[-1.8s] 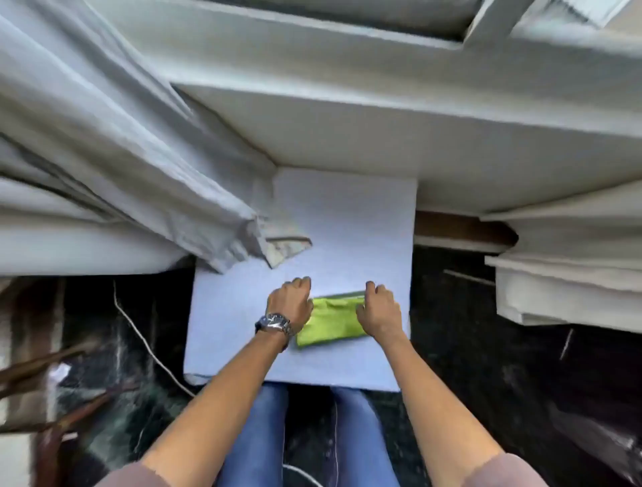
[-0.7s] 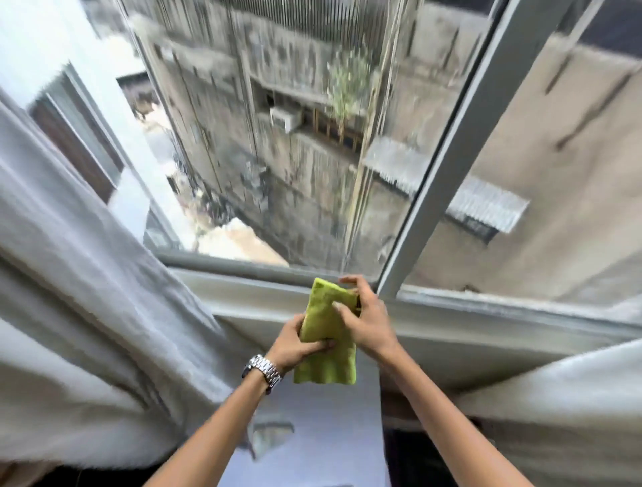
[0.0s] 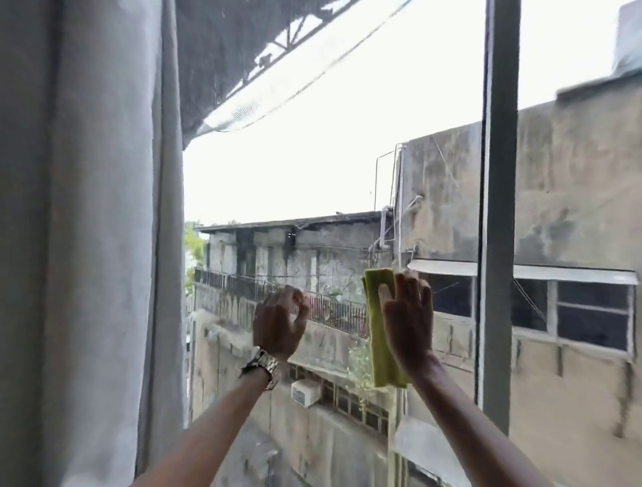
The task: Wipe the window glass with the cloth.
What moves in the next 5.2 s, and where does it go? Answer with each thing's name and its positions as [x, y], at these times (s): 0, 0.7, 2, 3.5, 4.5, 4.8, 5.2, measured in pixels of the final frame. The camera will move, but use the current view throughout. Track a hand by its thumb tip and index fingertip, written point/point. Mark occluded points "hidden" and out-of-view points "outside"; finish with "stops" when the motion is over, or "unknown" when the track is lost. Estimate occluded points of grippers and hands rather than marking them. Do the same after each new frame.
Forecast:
folded lime-green cloth: [385, 327] [345, 255] [353, 285] [398, 314] [345, 397] [384, 323] [386, 322]
left hand: [306, 296]/[300, 299] [255, 276]/[241, 250] [264, 287]/[253, 259] [268, 294]/[242, 262] stops
right hand: [386, 313]/[390, 295] [301, 250]/[322, 215] [311, 297]/[321, 253] [372, 298]/[390, 266] [310, 427]/[308, 378] [351, 310]/[380, 274] [355, 327]/[366, 280]

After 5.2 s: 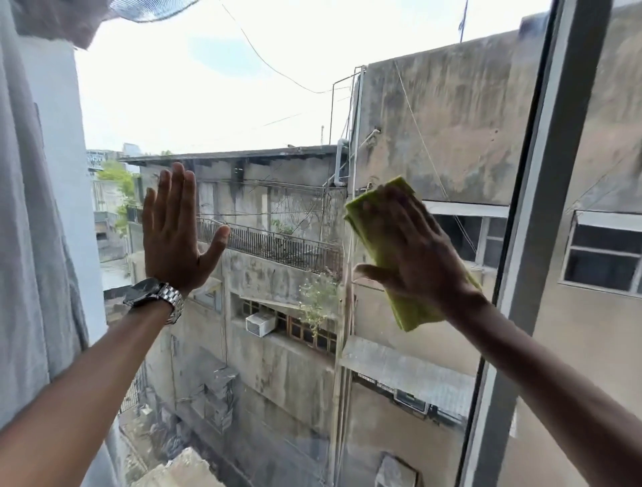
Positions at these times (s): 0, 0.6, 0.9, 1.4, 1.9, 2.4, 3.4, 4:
folded lime-green cloth: [409, 253] [339, 304] [322, 265] [346, 206] [351, 277] [311, 204] [290, 212] [415, 247]
left hand: [222, 221]/[183, 174] [199, 215]/[184, 174] stops
right hand: [354, 262]/[371, 198] [300, 337]/[274, 286] [263, 284]/[271, 227] [286, 200]/[316, 140] [294, 276]/[316, 221] [249, 211]/[271, 148] [241, 201]/[243, 155] [376, 227]/[393, 184]

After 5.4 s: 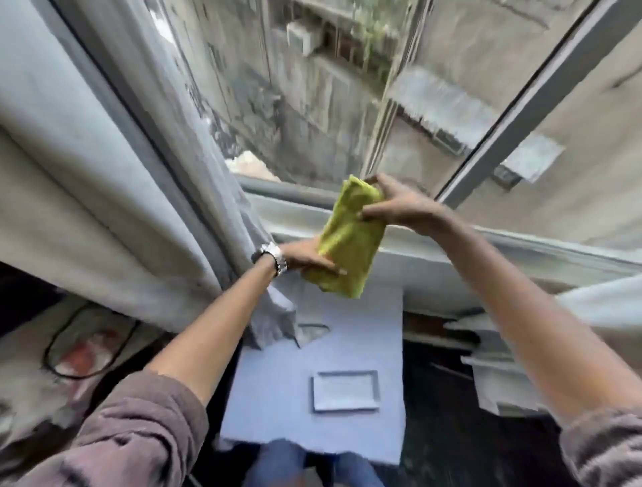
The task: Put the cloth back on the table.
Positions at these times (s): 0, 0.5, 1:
folded lime-green cloth: [347, 238] [347, 384] [346, 382]
left hand: [338, 274]/[347, 255] [326, 390]/[321, 386] [323, 385]/[316, 382]
right hand: [365, 216]/[364, 195] [376, 385]/[370, 379] [372, 387]/[373, 385]

